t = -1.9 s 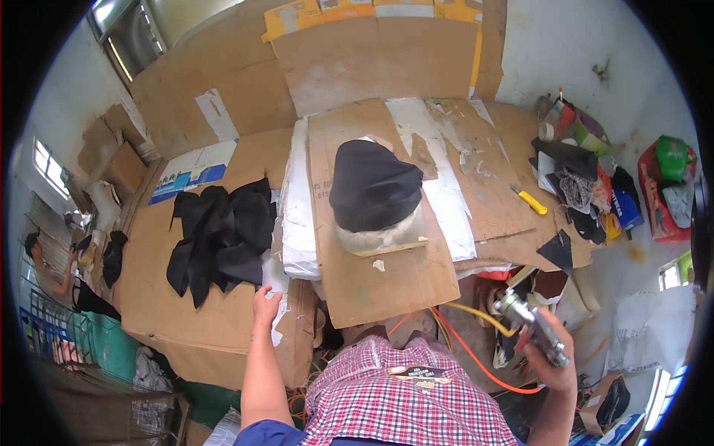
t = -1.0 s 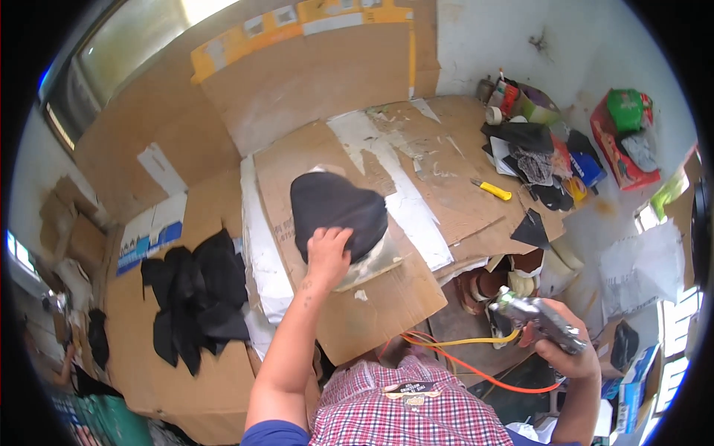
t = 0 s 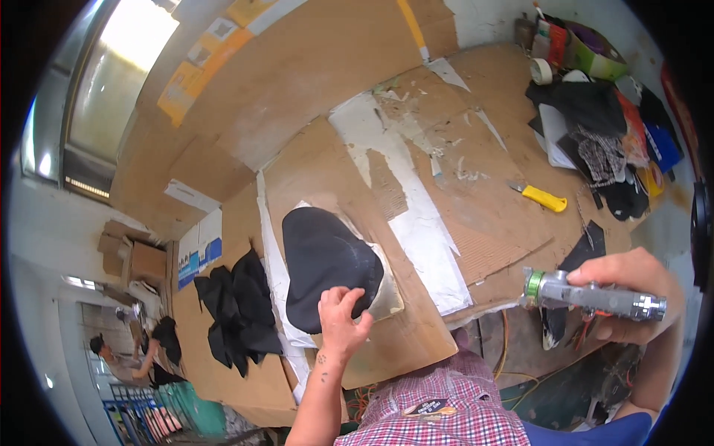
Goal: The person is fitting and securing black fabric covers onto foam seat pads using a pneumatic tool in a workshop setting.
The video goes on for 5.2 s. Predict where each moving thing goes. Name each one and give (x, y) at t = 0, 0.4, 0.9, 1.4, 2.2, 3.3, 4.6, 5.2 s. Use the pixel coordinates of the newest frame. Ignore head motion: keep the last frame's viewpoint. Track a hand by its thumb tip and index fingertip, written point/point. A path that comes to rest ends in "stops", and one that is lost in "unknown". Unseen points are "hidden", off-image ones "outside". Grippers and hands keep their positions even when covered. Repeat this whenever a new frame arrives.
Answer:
metal pneumatic spray gun with hoses: (589, 297) (511, 353) outside (187, 444) outside outside outside outside
black fabric seat cover: (328, 265) (325, 260) (329, 261) (329, 261) (329, 261) (329, 261) (225, 242) (325, 267)
left hand: (360, 309)/(359, 292) (342, 271)/(329, 257) (267, 343)/(263, 335) (295, 360)/(293, 353) (294, 359)/(293, 354) (326, 322)/(326, 319) (171, 265)/(172, 250) (304, 300)/(302, 295)
right hand: (587, 348)/(578, 278) (505, 399)/(508, 330) outside/(252, 439) outside/(180, 431) outside outside/(519, 424) outside/(502, 422) outside

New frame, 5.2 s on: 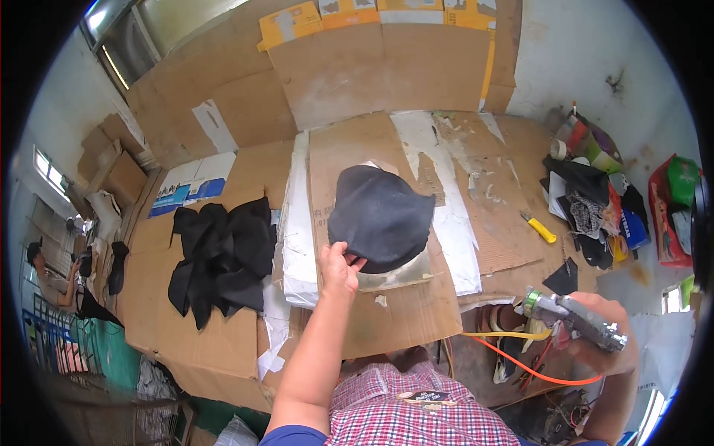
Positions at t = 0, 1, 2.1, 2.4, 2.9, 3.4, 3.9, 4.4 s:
metal pneumatic spray gun with hoses: (570, 316) (472, 321) (507, 434) outside (570, 376) (608, 286) (600, 232) (549, 247)
black fabric seat cover: (379, 219) (240, 332) (231, 345) stops
black fabric seat cover: (377, 224) (377, 224) (379, 221) (376, 219) (378, 218) (390, 215) (394, 212) (376, 215)
left hand: (345, 244)/(341, 241) (216, 338)/(224, 332) (336, 249)/(357, 229) (333, 254)/(355, 233) (339, 243)/(360, 224) (400, 269)/(408, 239) (416, 263)/(411, 227) (430, 262)/(406, 231)
right hand: (566, 347)/(568, 298) (468, 353)/(471, 302) outside/(518, 418) outside/(484, 432) (555, 406)/(573, 363) (605, 314)/(604, 272) (600, 261)/(593, 223) (550, 288)/(544, 227)

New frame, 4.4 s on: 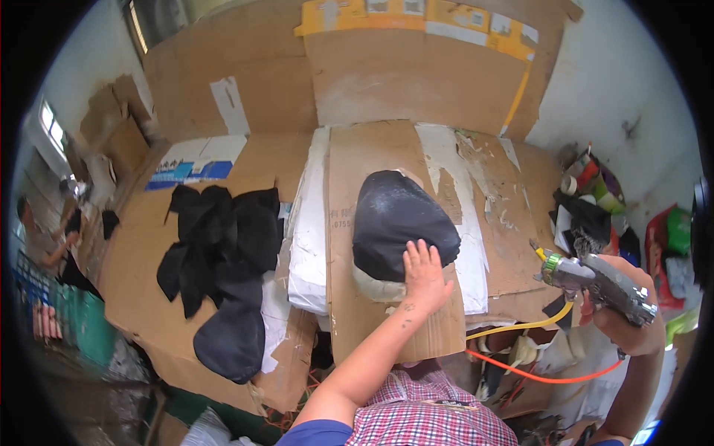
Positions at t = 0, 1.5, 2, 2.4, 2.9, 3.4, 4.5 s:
metal pneumatic spray gun with hoses: (594, 283) (601, 360) (620, 341) (624, 335) (614, 324) (561, 304) (505, 299)
black fabric seat cover: (402, 225) (406, 226) (403, 227) (403, 227) (405, 225) (343, 275) (162, 307)
left hand: (450, 280)/(430, 246) (389, 264)/(386, 270) (341, 298)/(337, 294) (363, 290)/(358, 285) (387, 270)/(384, 272) (289, 279)/(297, 266) (205, 288)/(219, 282)
right hand: (592, 317)/(589, 265) (588, 402)/(605, 337) (611, 378)/(618, 327) (619, 369)/(621, 328) (611, 353)/(614, 313) (537, 323)/(535, 292) (497, 311)/(506, 292)

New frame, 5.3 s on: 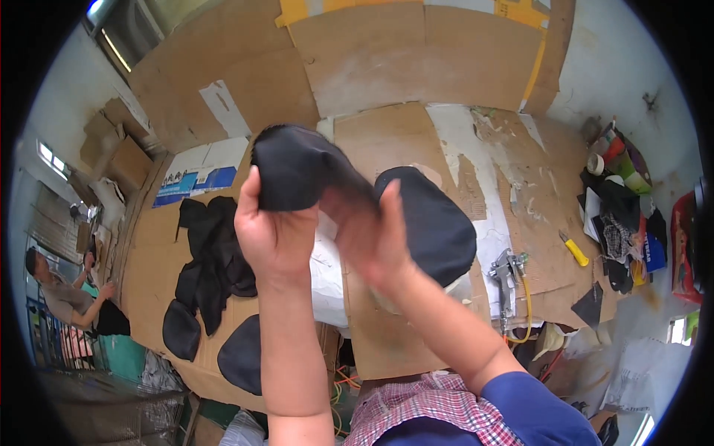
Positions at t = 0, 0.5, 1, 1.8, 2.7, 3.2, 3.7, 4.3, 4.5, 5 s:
metal pneumatic spray gun with hoses: (505, 284) (505, 284) (505, 284) (505, 284) (536, 419) (568, 442) (637, 351) (643, 296) (632, 288) outside
black fabric seat cover: (303, 169) (421, 254) (428, 240) (423, 229) (427, 239) (427, 239) (450, 235) (453, 228) (446, 238) (353, 292)
left hand: (252, 170)/(271, 142) (375, 312)/(384, 293) (412, 275)/(392, 254) (453, 231)/(431, 207) (310, 277)/(306, 269) (292, 285)/(289, 276) (443, 288)/(451, 259) (452, 295)/(456, 274) (465, 301)/(468, 278) (480, 325)/(487, 309)
right hand: (395, 183)/(338, 177) (502, 260)/(482, 244) (482, 259)/(479, 243) (498, 263)/(507, 246) (521, 430)/(534, 393) (553, 444)/(575, 408) (615, 378)/(625, 342) (629, 326)/(632, 284) (621, 316)/(625, 270) outside/(479, 442)

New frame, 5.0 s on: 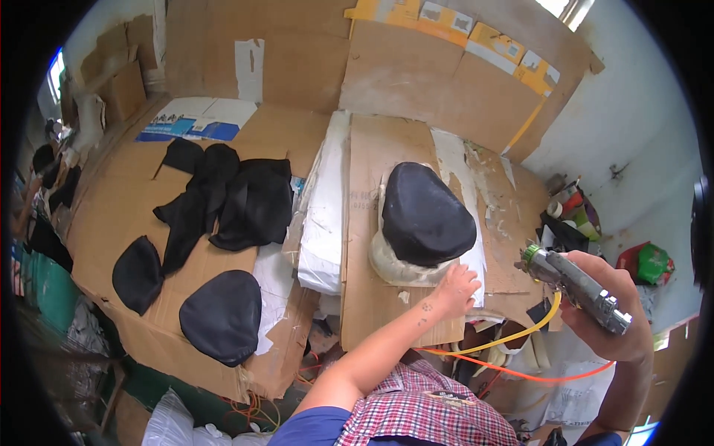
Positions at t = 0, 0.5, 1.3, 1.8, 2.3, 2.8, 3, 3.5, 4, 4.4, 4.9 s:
metal pneumatic spray gun with hoses: (572, 284) (553, 390) (632, 300) (624, 282) (623, 288) (576, 271) (547, 271) (538, 289) (570, 328) (560, 335) (568, 346)
black fabric seat cover: (426, 215) (426, 215) (438, 215) (422, 215) (419, 216) (372, 254) (225, 221) (145, 257) stops
black fabric seat cover: hidden hidden hidden hidden hidden (429, 211) (429, 211) (429, 211) (431, 214) (442, 215) (442, 218)
left hand: (468, 298)/(475, 284) (361, 319)/(359, 308) (416, 250)/(412, 256) (379, 277)/(374, 275) (415, 254)/(409, 258) (304, 232)/(309, 229) (156, 208)/(159, 203) (295, 224)/(294, 220) (385, 263)/(390, 256) (405, 252)/(408, 242) (398, 242)/(404, 235)
right hand: (570, 319)/(565, 265) (556, 402)/(555, 354) (619, 333)/(619, 298) (615, 315)/(609, 285) (617, 319)/(615, 290) (578, 292)/(568, 282) (546, 289)/(541, 268) (530, 319)/(530, 288) (554, 365)/(554, 339) (539, 369)/(543, 339) (547, 377)/(551, 349)

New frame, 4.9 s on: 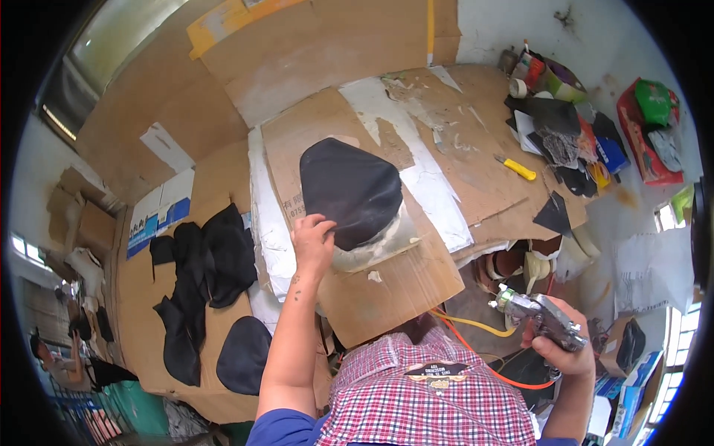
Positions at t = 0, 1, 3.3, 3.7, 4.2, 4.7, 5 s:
metal pneumatic spray gun with hoses: (540, 316) (583, 176) (620, 205) (613, 167) (597, 152) (618, 166) (608, 146)
black fabric seat cover: (349, 193) (368, 176) (351, 190) (349, 191) stops
left hand: (332, 234)/(334, 225) (382, 223)/(386, 209) (340, 232)/(342, 239) (341, 243)/(339, 248) (342, 254)/(337, 253) (348, 252)/(341, 249) (346, 241)/(343, 246)
right hand: (537, 345)/(540, 298) (588, 202)/(577, 169) (622, 253)/(610, 191) (618, 200)/(599, 159) (609, 185)/(586, 146) (628, 197)/(607, 159) (616, 171)/(600, 135)

